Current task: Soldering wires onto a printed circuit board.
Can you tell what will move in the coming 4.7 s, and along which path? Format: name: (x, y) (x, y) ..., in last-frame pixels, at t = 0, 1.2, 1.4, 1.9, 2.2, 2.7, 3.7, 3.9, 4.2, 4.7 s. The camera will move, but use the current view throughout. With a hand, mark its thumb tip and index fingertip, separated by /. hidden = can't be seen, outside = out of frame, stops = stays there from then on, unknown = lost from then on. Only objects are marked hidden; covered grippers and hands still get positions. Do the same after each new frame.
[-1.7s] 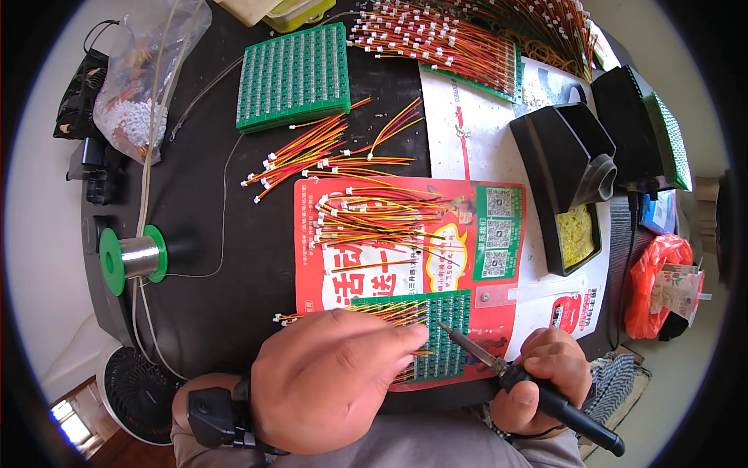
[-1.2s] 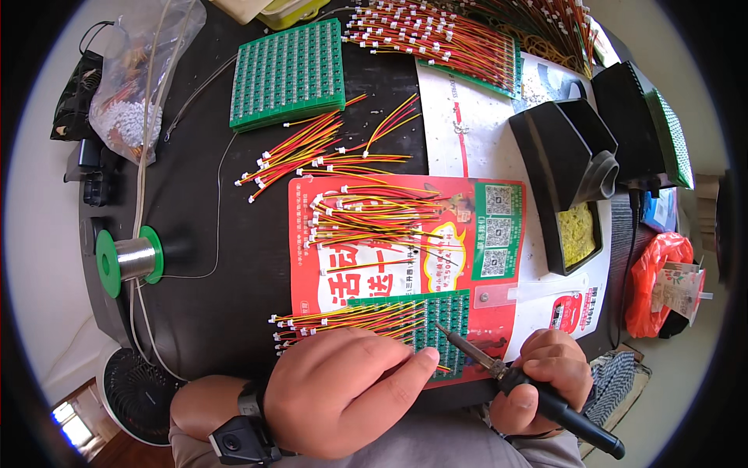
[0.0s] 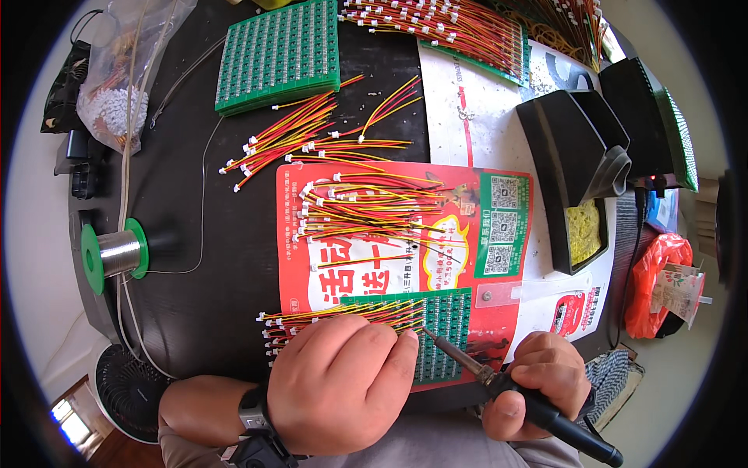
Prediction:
red and yellow wire lead: (361, 262) (361, 262) (361, 262) (361, 262) (361, 262) (361, 262) (361, 262) (361, 262) (365, 257) (381, 306)
left hand: (388, 355)/(406, 339) (389, 358)/(406, 345) (389, 359)/(405, 344) (390, 357)/(407, 343) (386, 357)/(405, 343) (385, 360)/(405, 341) (341, 313)/(354, 303) (315, 278)/(326, 262) (314, 294)/(331, 260) (331, 321)/(351, 317)
right hand: (487, 402)/(520, 373) (484, 405)/(516, 377) (485, 403)/(516, 377) (496, 403)/(525, 376) (491, 405)/(519, 377) (490, 405)/(517, 377) (516, 411)/(538, 374) (507, 398)/(537, 373) (507, 395)/(537, 372) (511, 414)/(538, 373)

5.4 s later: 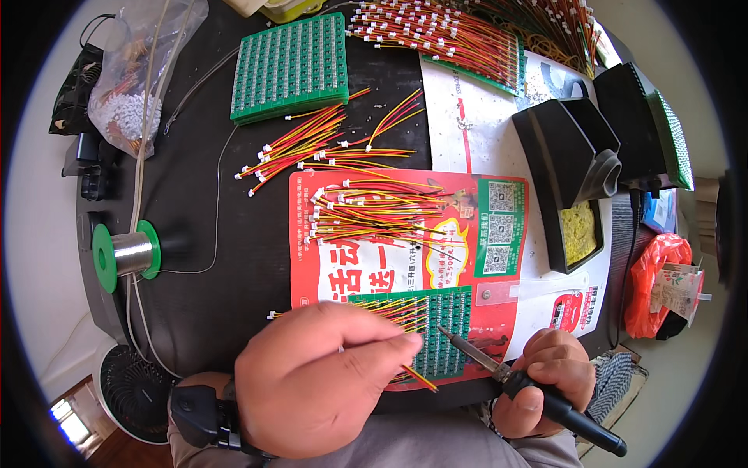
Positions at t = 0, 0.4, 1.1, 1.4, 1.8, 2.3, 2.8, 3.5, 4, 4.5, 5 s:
red and yellow wire lead: (411, 373) (430, 368) (414, 335) (415, 334) (414, 333) (411, 331) (414, 329) (413, 328) (412, 328) (412, 325) hidden
left hand: (398, 357)/(415, 343) (408, 365)/(422, 357) (398, 357)/(410, 343) (396, 357)/(409, 341) (397, 358)/(408, 340) (391, 352)/(408, 340) (393, 350)/(407, 339) (392, 352)/(407, 337) (390, 352)/(407, 335) (390, 351)/(407, 332) (307, 238)/(306, 225)
right hand: (510, 406)/(536, 370) (510, 402)/(532, 371) (489, 403)/(517, 376) (487, 400)/(517, 374) (497, 402)/(524, 377) (494, 400)/(523, 372) (485, 397)/(516, 370) (496, 397)/(528, 367) (489, 398)/(516, 371) (498, 403)/(525, 369) (510, 396)/(537, 368)

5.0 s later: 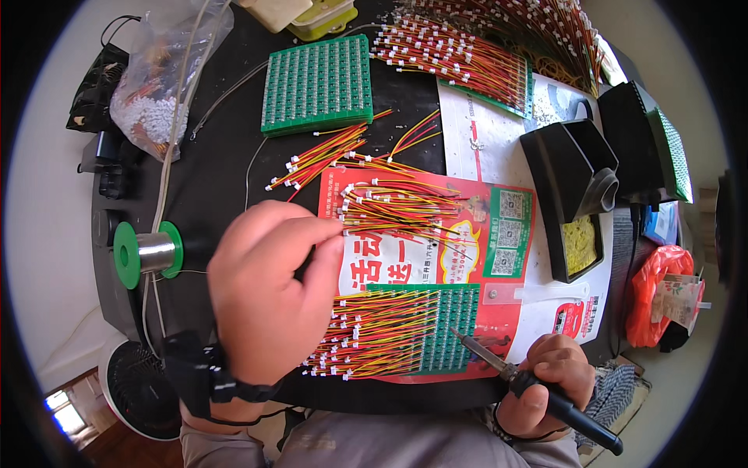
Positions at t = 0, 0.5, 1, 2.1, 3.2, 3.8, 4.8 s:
black soldering iron: (534, 390) (541, 385) (540, 386) (532, 388) (518, 392) (520, 390) (524, 390)
red and yellow wire lead: hidden (371, 232) (393, 279) (434, 361) (422, 337) stops
left hand: (330, 244)/(330, 232) (323, 240)/(328, 219) (369, 295)/(363, 294) (405, 362)/(428, 352) (390, 352)/(416, 341) (399, 356)/(419, 341) (403, 356)/(418, 341)
right hand: (514, 395)/(539, 368) (515, 383)/(544, 362) (513, 385)/(542, 365) (502, 391)/(534, 370) (482, 403)/(516, 372) (494, 399)/(520, 373) (502, 399)/(527, 374)

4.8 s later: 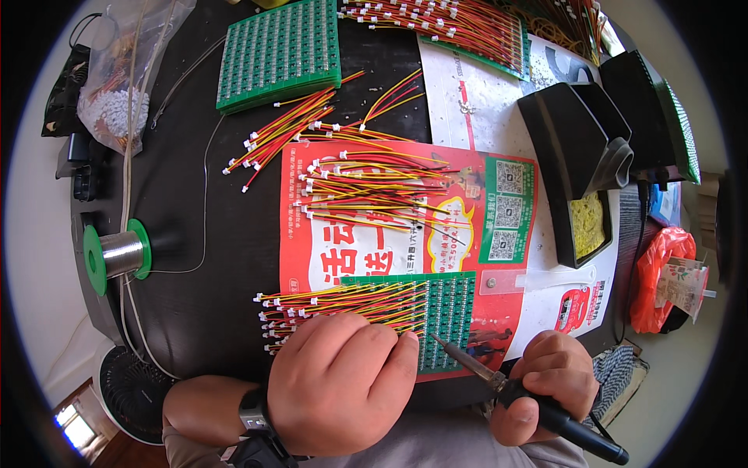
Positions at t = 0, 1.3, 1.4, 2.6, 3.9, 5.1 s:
black soldering iron: (527, 397) (525, 402) (526, 400) (533, 397) (524, 398) (547, 394)
left hand: (391, 355)/(407, 340) (394, 354)/(407, 347) (393, 354)/(407, 348) (393, 353)/(403, 341) (400, 353)/(407, 342) (392, 382)/(406, 307)
right hand: (503, 407)/(531, 377) (496, 410)/(527, 382) (498, 409)/(528, 380) (513, 406)/(540, 375) (492, 408)/(520, 379) (523, 391)/(552, 370)

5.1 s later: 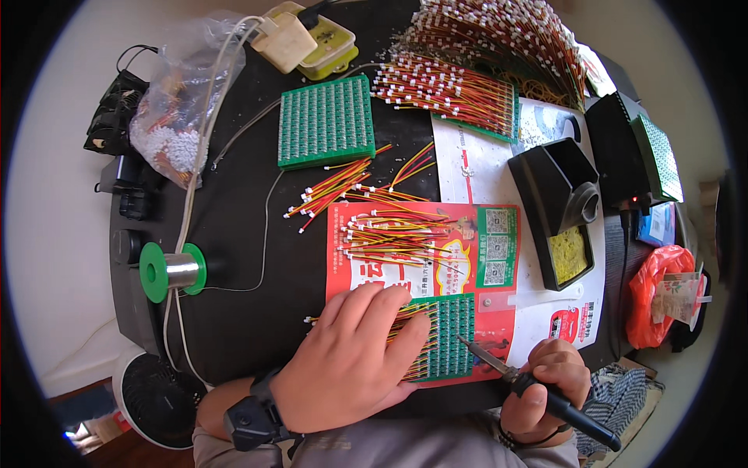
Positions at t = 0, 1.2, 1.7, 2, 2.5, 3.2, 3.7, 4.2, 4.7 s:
black soldering iron: (536, 391) (541, 390) (536, 393) (535, 395) (523, 397) (525, 395) (520, 395) stops
red and yellow wire lead: hidden (363, 266) (361, 347) (382, 386) (435, 368) (435, 363) (425, 350) stops
left hand: (408, 386)/(420, 321) (327, 279)/(332, 274) (379, 362)/(378, 354) (378, 371)/(397, 369) (413, 377)/(422, 363) (421, 381)/(440, 363) (413, 368)/(424, 356) stops
right hand: (515, 389)/(539, 372) (523, 386)/(543, 367) (513, 391)/(538, 374) (515, 401)/(536, 378) (512, 407)/(533, 380) (513, 403)/(532, 379) (503, 399)/(525, 379) (489, 395)/(513, 378) (500, 401)/(522, 382)

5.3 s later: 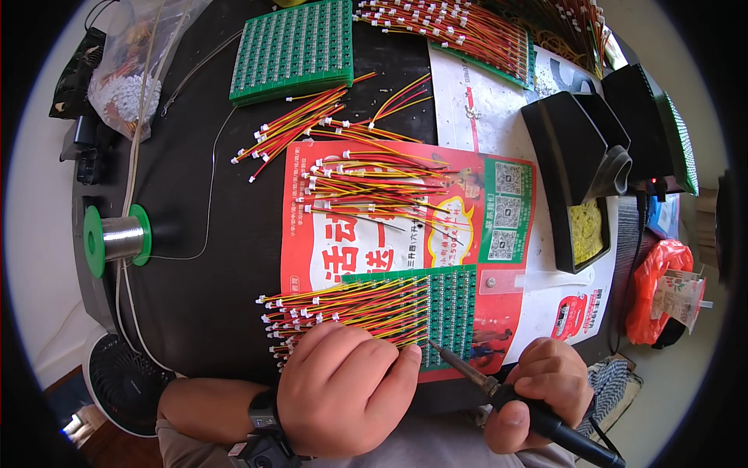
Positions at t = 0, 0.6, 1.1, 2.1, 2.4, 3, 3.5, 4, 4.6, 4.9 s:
black soldering iron: (522, 402) (522, 401) (522, 404) (520, 402) (528, 405) (539, 405) (542, 398) (545, 397) (551, 403) (531, 398)
red and yellow wire lead: hidden hidden hidden hidden hidden hidden (362, 201) (350, 212) (411, 398) (402, 402)
left hand: (396, 359)/(410, 353) (399, 358)/(410, 354) (399, 360)/(410, 354) (396, 357)/(410, 351) (396, 355)/(410, 351) (382, 354)/(392, 350) (303, 204)/(311, 191) (292, 214)/(293, 209) (371, 381)/(388, 376) (374, 369)/(383, 375)
right hand: (497, 406)/(522, 385) (495, 406)/(520, 382) (498, 410)/(524, 385) (491, 410)/(519, 383) (511, 415)/(537, 384) (537, 424)/(557, 382) (510, 397)/(545, 373) (516, 399)/(552, 371) (563, 426)/(572, 378) (519, 414)/(541, 375)

